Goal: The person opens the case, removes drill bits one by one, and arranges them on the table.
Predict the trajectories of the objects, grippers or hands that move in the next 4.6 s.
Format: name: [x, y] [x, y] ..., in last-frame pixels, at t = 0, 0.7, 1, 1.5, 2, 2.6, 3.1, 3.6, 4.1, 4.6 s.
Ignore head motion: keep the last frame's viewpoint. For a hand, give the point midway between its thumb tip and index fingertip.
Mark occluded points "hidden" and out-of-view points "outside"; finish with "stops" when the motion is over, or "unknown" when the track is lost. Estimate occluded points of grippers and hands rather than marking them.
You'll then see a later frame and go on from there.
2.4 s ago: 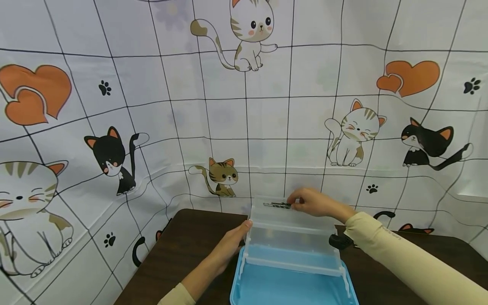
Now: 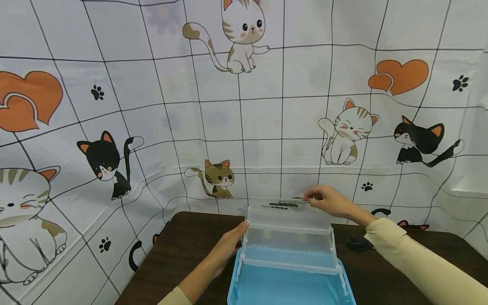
thin silver drill bit: [297, 200] [351, 216] [369, 246] [371, 249] stops
right hand: [303, 200] [361, 216] [377, 242] [381, 249] [380, 250] [371, 238] [336, 219] [297, 204] [279, 205] [276, 208]

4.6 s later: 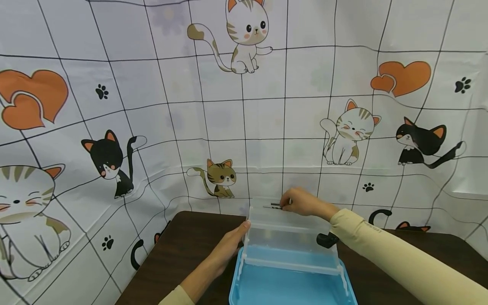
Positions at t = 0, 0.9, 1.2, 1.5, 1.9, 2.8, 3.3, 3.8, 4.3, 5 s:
small thin drill bit: [276, 208] [287, 202] [305, 202] [326, 205] [355, 218] [371, 251] stops
right hand: [278, 208] [294, 200] [312, 202] [332, 205] [361, 219] [378, 252] [375, 252] [356, 224] [314, 202] [292, 205]

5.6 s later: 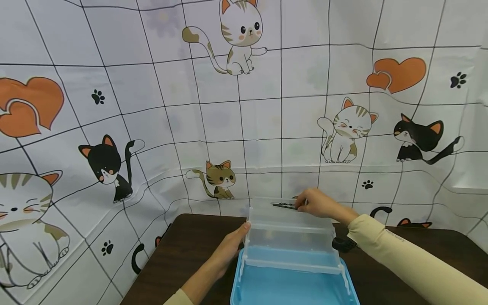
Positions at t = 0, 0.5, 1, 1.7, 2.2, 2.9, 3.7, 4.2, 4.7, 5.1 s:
dark drill bit: [285, 207] [285, 208] [288, 208] [315, 203] [355, 219] [372, 250] stops
right hand: [293, 208] [292, 207] [296, 205] [326, 202] [364, 219] [382, 251] [382, 249] [370, 231] [322, 204] [294, 205]

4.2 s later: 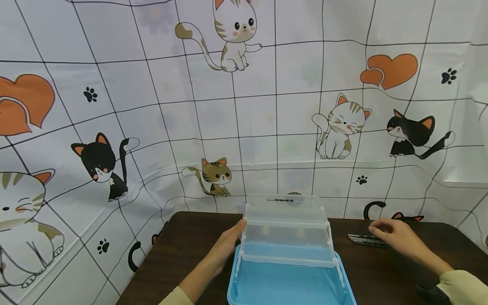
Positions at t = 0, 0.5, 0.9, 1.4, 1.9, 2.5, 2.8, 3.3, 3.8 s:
dark twist drill bit: [280, 200] [280, 200] [280, 200] [277, 201] [283, 203] [285, 203] [292, 202] [332, 203] [362, 241]
right hand: [364, 226] [316, 200] [290, 202] [282, 202] [286, 203] [291, 203] [300, 200] [338, 203] [369, 236]

